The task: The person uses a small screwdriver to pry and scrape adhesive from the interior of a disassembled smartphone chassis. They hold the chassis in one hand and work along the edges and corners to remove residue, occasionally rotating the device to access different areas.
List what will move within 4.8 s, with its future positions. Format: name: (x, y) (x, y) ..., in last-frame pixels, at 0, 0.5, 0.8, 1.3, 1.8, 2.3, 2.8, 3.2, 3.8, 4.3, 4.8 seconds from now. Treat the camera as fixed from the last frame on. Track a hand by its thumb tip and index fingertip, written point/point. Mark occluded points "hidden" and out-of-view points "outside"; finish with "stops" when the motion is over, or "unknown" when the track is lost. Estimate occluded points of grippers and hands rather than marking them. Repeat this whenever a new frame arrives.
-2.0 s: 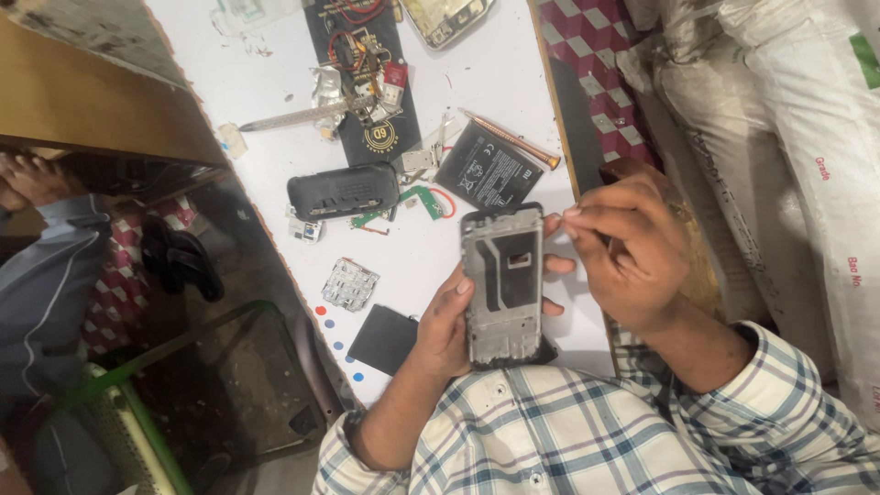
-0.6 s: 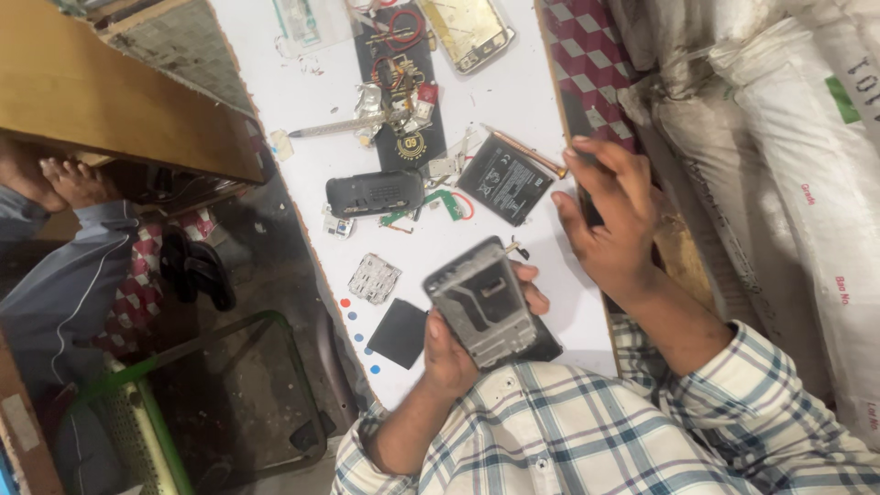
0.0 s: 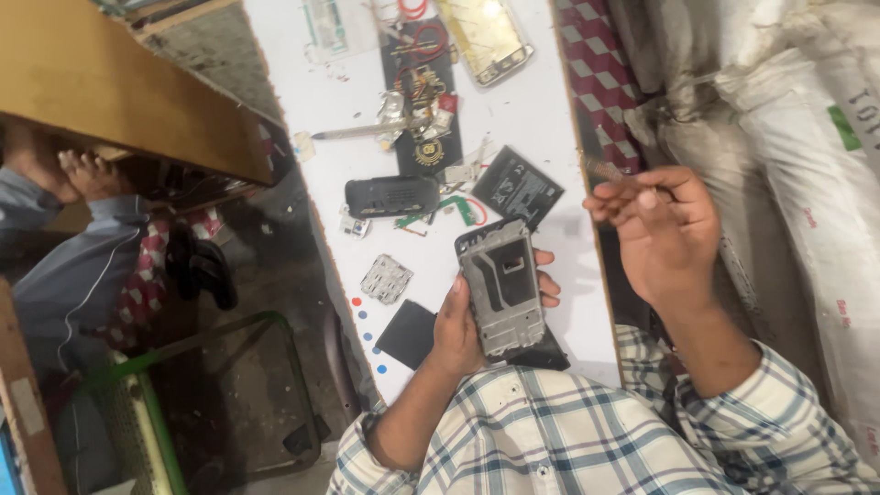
gray smartphone chassis: (500, 287) (486, 283) (481, 278) (489, 280) (490, 276) (494, 277) (502, 270) stops
small copper-colored screwdriver: (615, 176) (589, 292) (539, 313) (536, 315) (529, 328) (527, 322) (526, 317) stops
left hand: (455, 273)/(528, 244) (431, 275)/(512, 236) (431, 274)/(510, 240) (444, 272)/(516, 227) (442, 271)/(517, 226) (450, 277)/(525, 238) (461, 273)/(532, 240) (467, 271)/(540, 250) (463, 268)/(533, 248) (454, 263)/(533, 240) (451, 264)/(530, 239)
right hand: (650, 198)/(643, 184) (600, 296)/(603, 276) (558, 327)/(581, 317) (545, 339)/(522, 306) (538, 344)/(522, 315) (531, 340)/(522, 315) (528, 339)/(518, 312) (529, 329)/(517, 309) (527, 327)/(515, 304) (533, 330)/(527, 312) (535, 331)/(523, 312)

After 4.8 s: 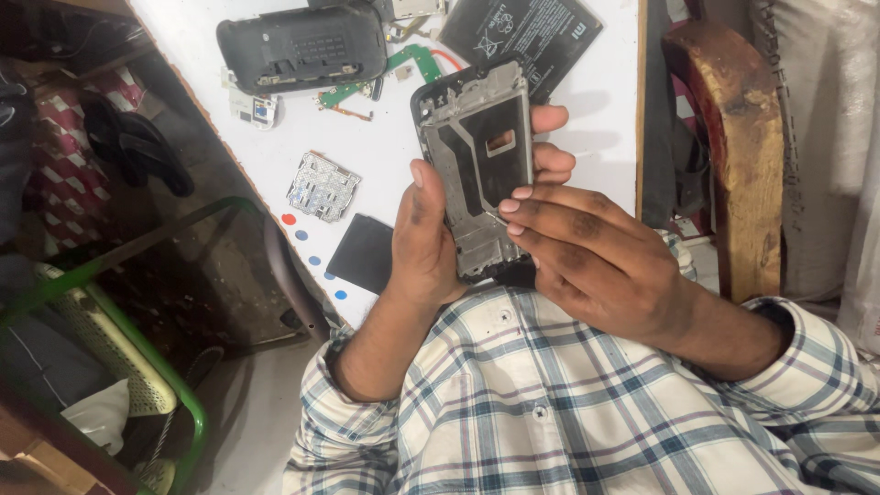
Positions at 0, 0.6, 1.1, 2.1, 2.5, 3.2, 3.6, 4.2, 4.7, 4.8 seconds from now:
left hand: (407, 169)/(522, 125) (420, 168)/(531, 130) (426, 166)/(540, 130) (421, 170)/(531, 128) (421, 166)/(532, 131) (417, 168)/(531, 128) (426, 164)/(537, 131) (417, 168)/(526, 116) (418, 174)/(529, 128) (422, 176)/(527, 129)

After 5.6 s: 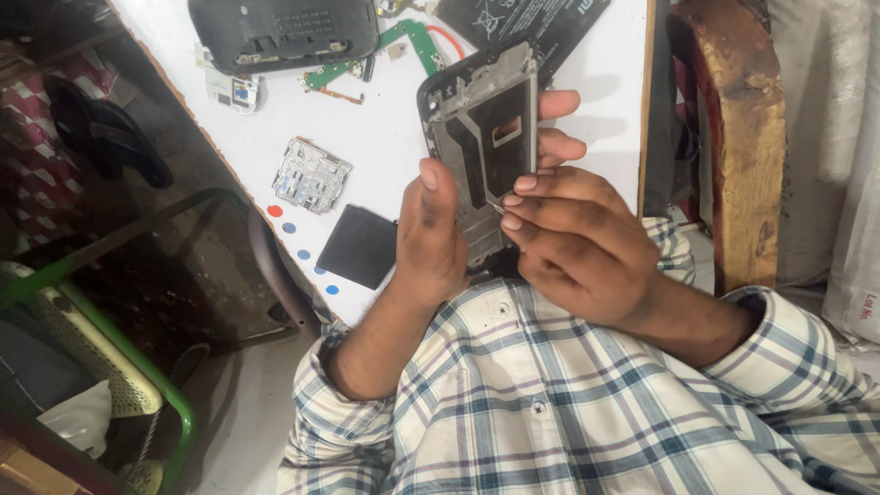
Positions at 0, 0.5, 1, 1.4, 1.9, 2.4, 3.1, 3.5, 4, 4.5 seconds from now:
gray smartphone chassis: (481, 151) (484, 152) (487, 158) (483, 183) (476, 207) (468, 171) (463, 159) (474, 168) (475, 140) (488, 146)
small copper-colored screwdriver: (521, 226) (524, 225) (530, 222) (539, 253) (561, 233) (523, 186) (605, 90) (606, 62) (503, 63) (495, 84)
left hand: (418, 170)/(530, 113) (415, 167)/(531, 103) (425, 172)/(536, 115) (411, 181)/(524, 128) (412, 168)/(526, 151) (410, 151)/(483, 106) (402, 133)/(469, 77) (398, 132)/(508, 89) (408, 122)/(480, 96) (438, 121)/(493, 101)
right hand: (509, 238)/(509, 221) (513, 243)/(511, 223) (525, 229)/(515, 217) (534, 251)/(522, 247) (539, 230)/(526, 205) (522, 187)/(516, 185) (597, 107)/(566, 95) (596, 91)/outside (497, 85)/outside (489, 98)/(542, 30)

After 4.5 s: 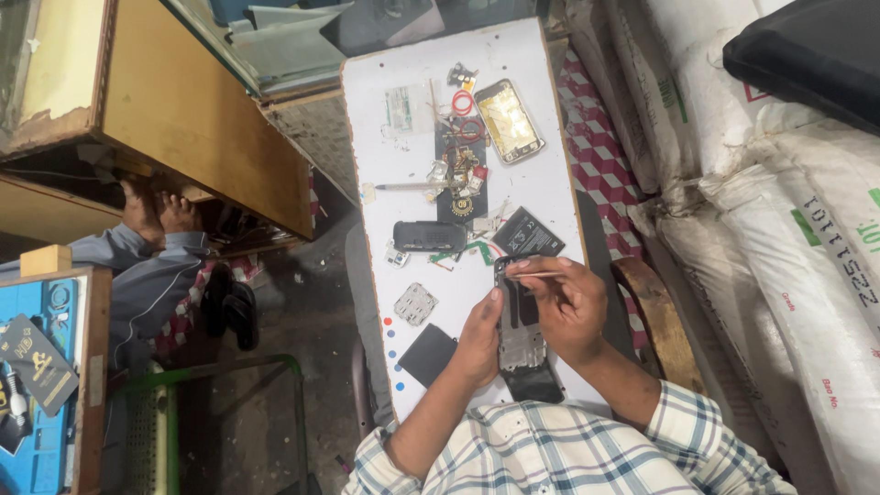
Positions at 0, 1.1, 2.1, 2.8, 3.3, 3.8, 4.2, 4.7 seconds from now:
small copper-colored screwdriver: (536, 275) (540, 262) (542, 260) (538, 262) (542, 254) (548, 253) stops
right hand: (531, 282)/(561, 257) (532, 272)/(561, 233) (531, 268)/(560, 223) (527, 270)/(554, 230) (530, 262)/(561, 214) (534, 261)/(572, 218) (532, 267)/(560, 228) (536, 262)/(568, 212)

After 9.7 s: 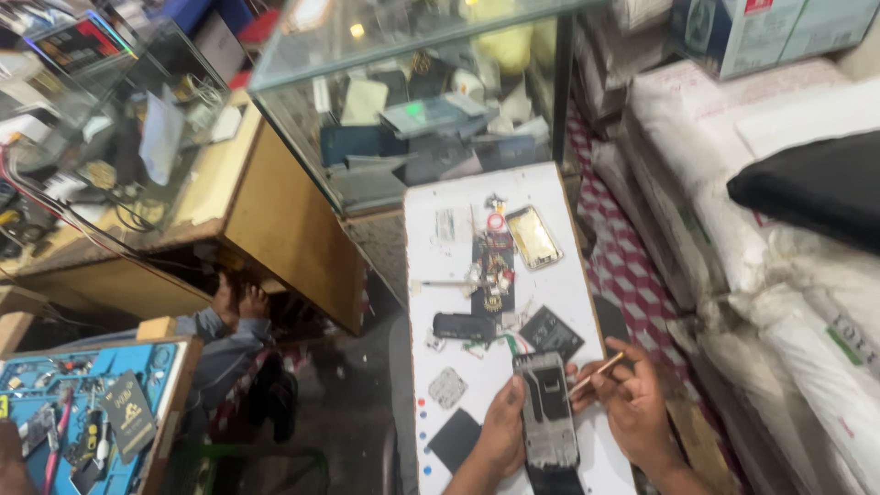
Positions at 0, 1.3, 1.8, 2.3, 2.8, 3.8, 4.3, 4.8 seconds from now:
gray smartphone chassis: (546, 410) (538, 390) stops
small copper-colored screwdriver: (594, 374) (573, 431) (574, 436) (563, 429) (557, 419) (568, 427) stops
left hand: (516, 372)/(551, 367) (503, 362)/(551, 353) (504, 363)/(552, 353) (505, 362)/(549, 351) (508, 357)/(554, 354) (503, 361)/(552, 352) stops
right hand: (598, 377)/(605, 342) (573, 440)/(572, 423) (579, 447)/(577, 437) (574, 450)/(577, 452) (568, 442)/(568, 438) (579, 441)/(581, 432) stops

